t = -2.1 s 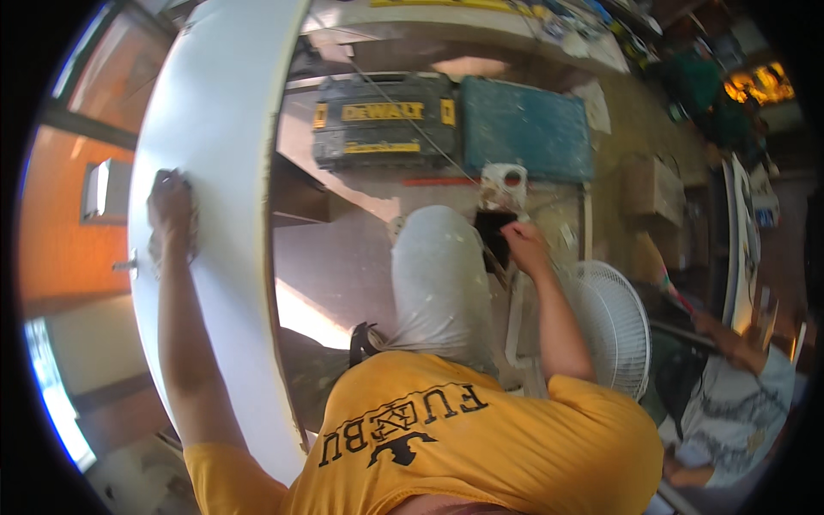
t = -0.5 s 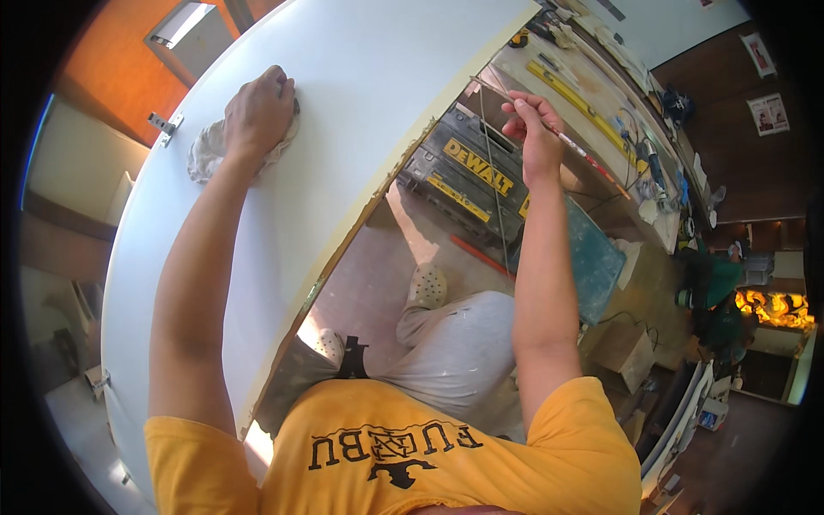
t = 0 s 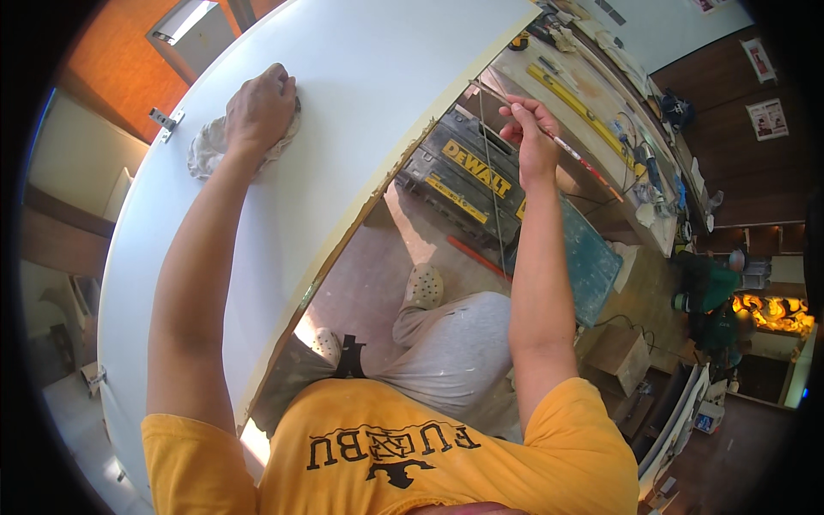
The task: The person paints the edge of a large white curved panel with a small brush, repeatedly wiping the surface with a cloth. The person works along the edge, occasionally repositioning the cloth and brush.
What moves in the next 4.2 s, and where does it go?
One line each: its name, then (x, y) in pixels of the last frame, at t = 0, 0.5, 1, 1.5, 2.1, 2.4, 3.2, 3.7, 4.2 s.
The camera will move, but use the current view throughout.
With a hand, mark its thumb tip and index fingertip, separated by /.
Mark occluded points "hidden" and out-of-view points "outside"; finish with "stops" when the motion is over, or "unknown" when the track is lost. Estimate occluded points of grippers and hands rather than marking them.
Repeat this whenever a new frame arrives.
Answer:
right hand: (516, 105)/(509, 98) (518, 109)/(510, 103) (510, 110)/(502, 103) (518, 109)/(505, 102) (506, 118)/(491, 113) (507, 122)/(490, 118) (499, 128)/(482, 125) (503, 122)/(487, 118) (505, 126)/(495, 116)

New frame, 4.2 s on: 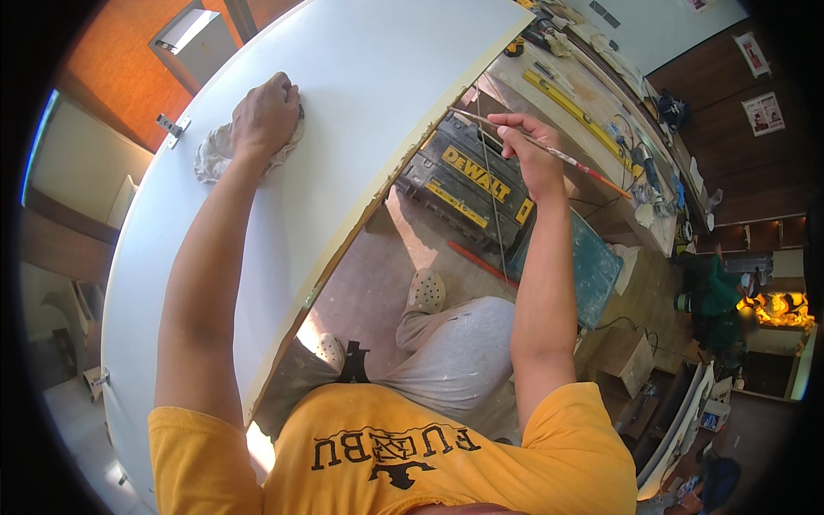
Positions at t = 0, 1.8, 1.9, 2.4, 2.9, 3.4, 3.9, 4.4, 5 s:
thin red-handled paintbrush: (542, 144) (539, 147) (537, 149) (549, 151) (595, 355) (525, 342) hidden hidden (522, 337)
crumpled white cloth: (249, 144) (248, 144) (248, 145) (248, 144) (248, 127) (249, 119) (249, 119) (250, 118) (256, 135)
right hand: (501, 130)/(491, 120) (496, 137)/(485, 129) (493, 141)/(481, 133) (524, 141)/(510, 133) (572, 328)/(574, 338) (517, 331)/(514, 336) (509, 320)/(507, 324) (507, 322)/(502, 327) (518, 338)/(518, 341)

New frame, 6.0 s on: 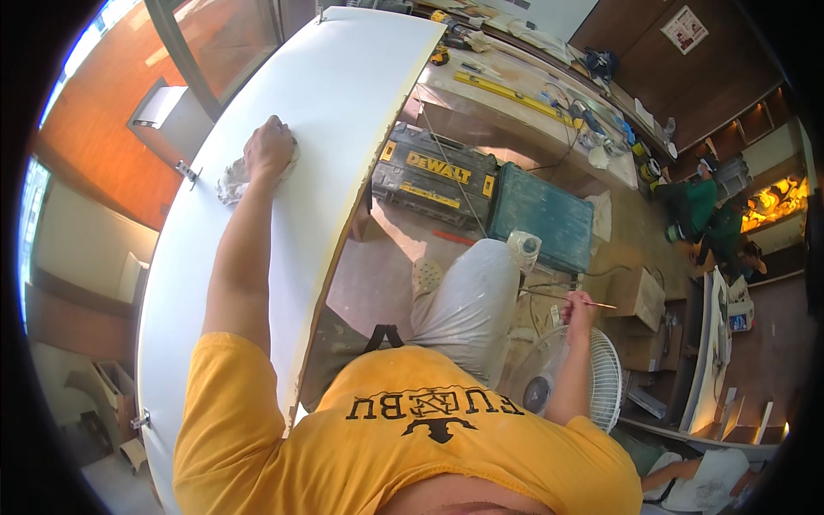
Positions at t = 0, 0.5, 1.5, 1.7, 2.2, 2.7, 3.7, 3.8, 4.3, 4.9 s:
thin red-handled paintbrush: (569, 299) (573, 186) (476, 77) (476, 78) (474, 79) stops
crumpled white cloth: (255, 170) (253, 172) (246, 155) stops
left hand: (284, 126)/(279, 129) (283, 127)/(276, 130) (274, 111)/(266, 117) (275, 109)/(266, 114) unknown
right hand: (574, 292)/(568, 296) (593, 199)/(578, 183) (471, 69)/(459, 70) (468, 70)/(456, 69) (464, 71)/(451, 70) (467, 73)/(455, 73) (465, 76)/(452, 78) (466, 76)/(453, 77) (459, 79)/(446, 83) (458, 78)/(444, 83)

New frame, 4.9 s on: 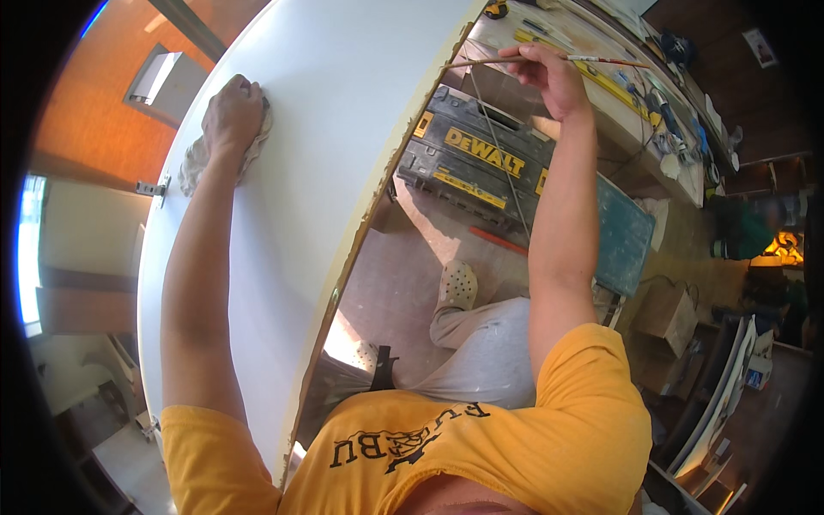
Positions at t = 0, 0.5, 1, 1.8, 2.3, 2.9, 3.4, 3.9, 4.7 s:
thin red-handled paintbrush: (548, 58) (343, 77) outside (251, 111) (254, 110) (249, 108) (372, 248) (125, 163) (191, 88)
crumpled white cloth: (227, 149) (260, 140) (189, 129) (440, 96) (468, 49) (473, 149) (443, 254) (172, 109) (232, 58)
left hand: (254, 85)/(246, 88) (228, 48)/(264, 54) (144, 13)/outside (270, 85)/(267, 83) (274, 84)/(270, 81) (265, 85)/(264, 67) (433, 287)/(422, 220) (139, 124)/(159, 89) (215, 49)/(228, 48)
right hand: (528, 46)/(505, 50) (271, 45)/(288, 32) (159, 110)/(205, 7) (433, 82)/(443, 65) (467, 36)/(470, 31) (480, 106)/(478, 96) (512, 228)/(543, 177) (440, 388)/(441, 384) (474, 405)/(475, 401)

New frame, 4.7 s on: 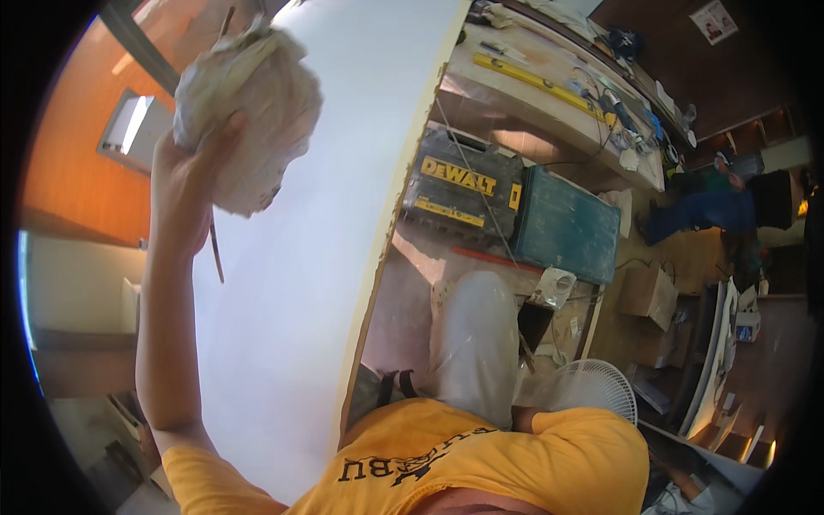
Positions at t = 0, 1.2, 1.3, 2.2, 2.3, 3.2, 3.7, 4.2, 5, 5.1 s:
thin red-handled paintbrush: (210, 148) (307, 390) (318, 381) (580, 169) (598, 169) (553, 58) (522, 51) (520, 56) stops
crumpled white cloth: (250, 118) (375, 394) (384, 390) (304, 237) (284, 183) (306, 95) (307, 97) (310, 98) stops
left hand: (238, 111)/(239, 105) (379, 411)/(347, 372) (388, 406)/(355, 366) (270, 243)/(246, 153) (236, 171)/(236, 121) (305, 70)/(282, 67) (300, 72)/(270, 68) (302, 70)/(272, 66) stops
right hand: (482, 406)/(482, 402) (492, 362)/(451, 367) (477, 363)/(428, 372) (594, 128)/(579, 118) (597, 123)/(573, 112) (514, 28)/(516, 33) (494, 32)/(491, 31) (489, 39)/(485, 34) (498, 42)/(491, 37) (498, 40)/(489, 36)

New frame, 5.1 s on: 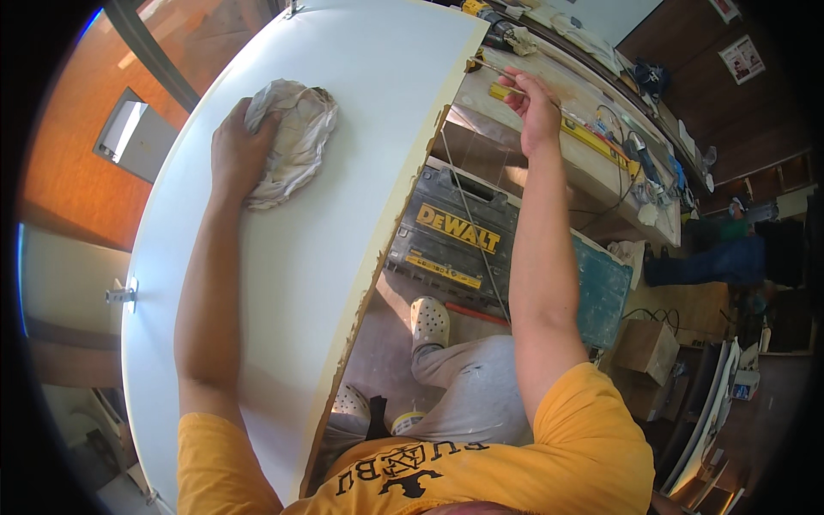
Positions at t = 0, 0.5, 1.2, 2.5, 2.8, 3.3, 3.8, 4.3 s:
right hand: (518, 78)/(508, 71) (514, 85)/(499, 79) (519, 85)/(504, 79) (522, 85)/(505, 80) (521, 84)/(504, 81) (515, 84)/(498, 82) (525, 88)/(506, 88) (509, 89)/(492, 89)

